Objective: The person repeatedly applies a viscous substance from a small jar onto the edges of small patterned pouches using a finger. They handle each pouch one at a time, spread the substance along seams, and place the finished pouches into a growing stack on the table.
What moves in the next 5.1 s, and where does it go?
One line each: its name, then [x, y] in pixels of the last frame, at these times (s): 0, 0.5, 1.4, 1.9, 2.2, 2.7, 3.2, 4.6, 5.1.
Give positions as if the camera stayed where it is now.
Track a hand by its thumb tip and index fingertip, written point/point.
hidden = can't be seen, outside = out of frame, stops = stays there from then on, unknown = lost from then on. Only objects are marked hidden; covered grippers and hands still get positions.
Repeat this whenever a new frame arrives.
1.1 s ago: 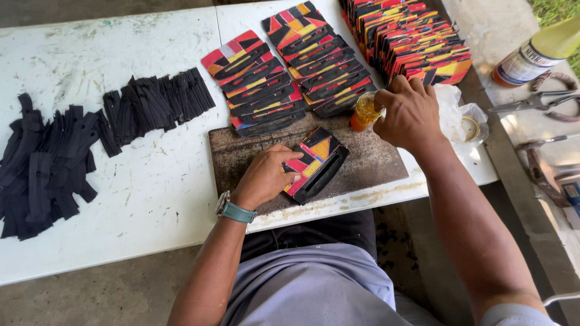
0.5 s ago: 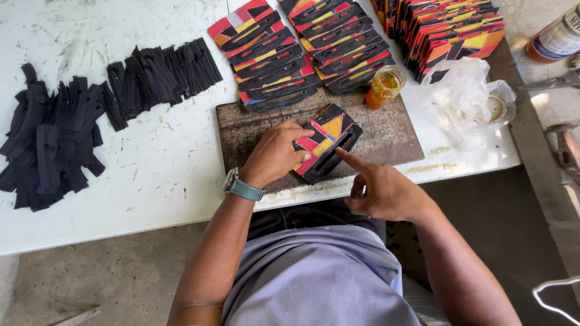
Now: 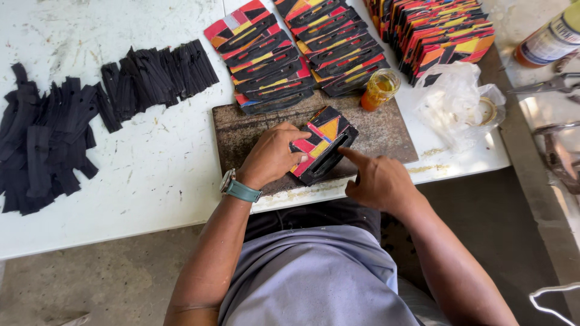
left hand: [306, 159]/[308, 136] [306, 160]/[308, 137] [304, 159]/[306, 135] [306, 159]/[307, 135] [306, 159]/[308, 135] [304, 159]/[307, 134] [303, 158]/[307, 134] outside/[477, 322] [435, 265]/[434, 250]
right hand: [354, 186]/[340, 146] [365, 151]/[351, 129] [350, 181]/[332, 140] [391, 101]/[387, 86] [392, 105]/[395, 80] [341, 193]/[336, 135] [339, 196]/[329, 142] [393, 163]/[401, 149] [392, 169]/[401, 148]

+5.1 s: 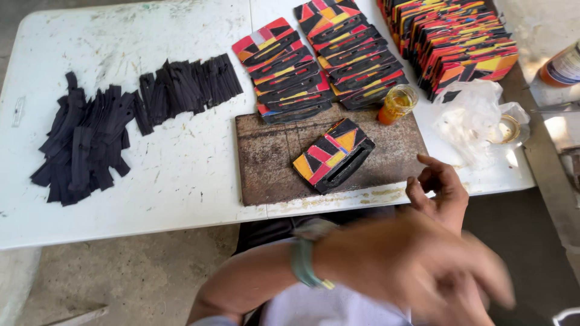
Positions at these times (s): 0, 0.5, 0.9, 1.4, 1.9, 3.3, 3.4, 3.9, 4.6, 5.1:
red, yellow and black patchwork pouch with a blue patch: [333, 156] [336, 150] [338, 146] [305, 48] outside [319, 6] stops
left hand: [446, 275]/[445, 260] [320, 179]/[302, 148] [319, 178]/[306, 150] [279, 74]/[271, 62] [308, 3]/outside [319, 163]/[326, 144] [320, 167]/[327, 147] stops
right hand: [409, 179]/[419, 158] [366, 188]/[355, 161] [354, 196]/[342, 178] [401, 173]/[409, 158] [414, 144]/[427, 119] [381, 194]/[380, 130] [373, 198]/[369, 138] [362, 204]/[355, 151] [362, 200]/[344, 166] [391, 145]/[382, 128]

